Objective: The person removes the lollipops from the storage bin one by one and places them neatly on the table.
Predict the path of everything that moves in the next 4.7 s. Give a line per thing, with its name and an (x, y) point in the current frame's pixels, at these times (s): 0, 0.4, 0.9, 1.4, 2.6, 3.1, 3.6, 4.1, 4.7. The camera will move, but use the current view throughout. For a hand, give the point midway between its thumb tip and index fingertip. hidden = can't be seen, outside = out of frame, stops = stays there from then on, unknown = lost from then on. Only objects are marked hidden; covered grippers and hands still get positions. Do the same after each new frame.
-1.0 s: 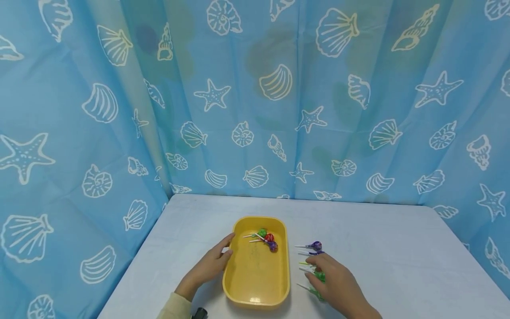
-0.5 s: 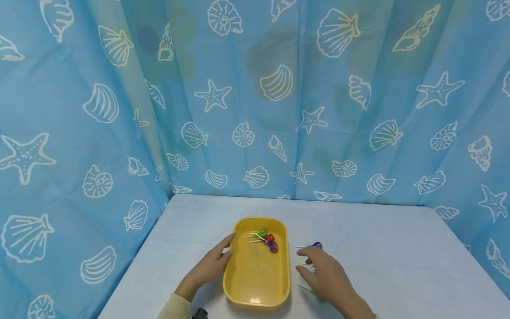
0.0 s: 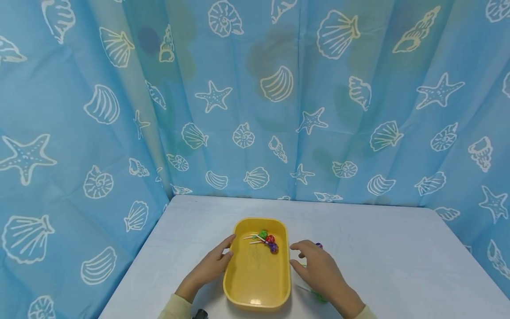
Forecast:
right hand: (292, 252) (286, 247) (280, 243) (275, 243) (275, 243) (273, 244) (269, 244) (267, 245) (272, 245)

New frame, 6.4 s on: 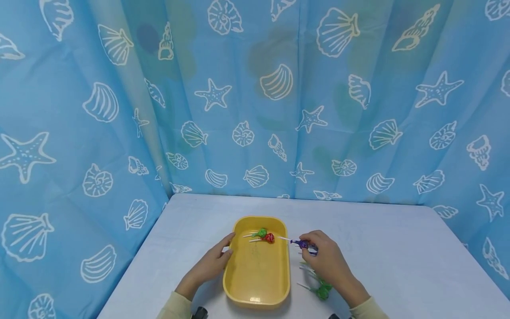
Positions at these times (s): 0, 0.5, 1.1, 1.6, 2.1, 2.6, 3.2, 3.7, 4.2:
purple lollipop: (302, 244) (317, 244) (337, 251) (344, 255) stops
right hand: (302, 241) (319, 241) (338, 247) (344, 251) (345, 253) (344, 252) (331, 243) (315, 235) (295, 228)

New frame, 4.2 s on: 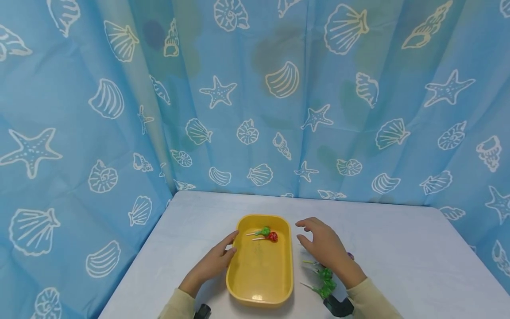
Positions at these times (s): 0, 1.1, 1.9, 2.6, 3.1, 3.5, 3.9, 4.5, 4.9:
right hand: (299, 228) (274, 228) (272, 232) (272, 231) (271, 235) (269, 234) (272, 230) (276, 228) (278, 230)

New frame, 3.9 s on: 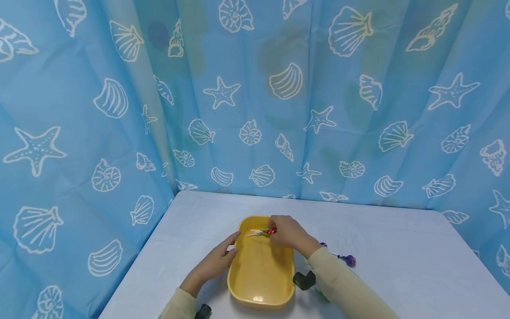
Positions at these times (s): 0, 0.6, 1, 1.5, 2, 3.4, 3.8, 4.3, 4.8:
red lollipop: (271, 231) (276, 229) (279, 231) (283, 233) (289, 236) (334, 251) (347, 259) (355, 265) (353, 270)
right hand: (273, 231) (278, 229) (280, 231) (284, 232) (290, 234) (333, 246) (345, 255) (354, 262) (351, 265)

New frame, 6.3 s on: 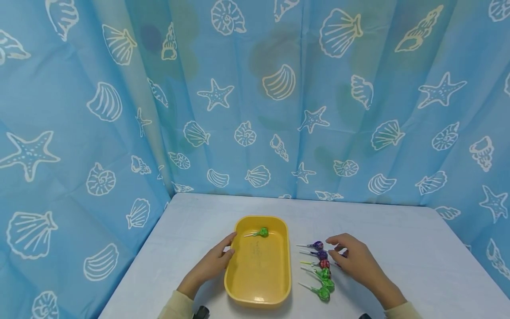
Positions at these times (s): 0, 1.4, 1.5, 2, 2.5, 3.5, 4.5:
right hand: (328, 243) (280, 232) (278, 232) (274, 232) (269, 230) (268, 232) (267, 233)

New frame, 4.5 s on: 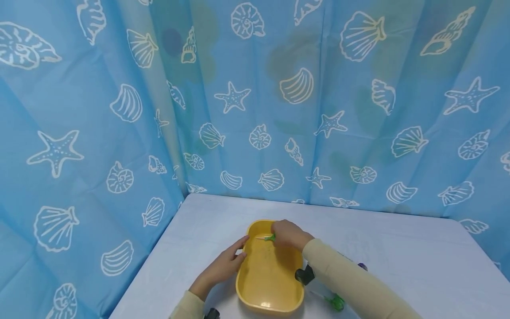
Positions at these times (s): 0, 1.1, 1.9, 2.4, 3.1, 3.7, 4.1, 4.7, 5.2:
green lollipop: (272, 238) (273, 242) (282, 238) (287, 240) (294, 243) (303, 246) (311, 250) (324, 256) (337, 261)
right hand: (279, 238) (277, 240) (283, 237) (288, 239) (294, 241) (301, 244) (309, 247) (322, 252) (334, 258)

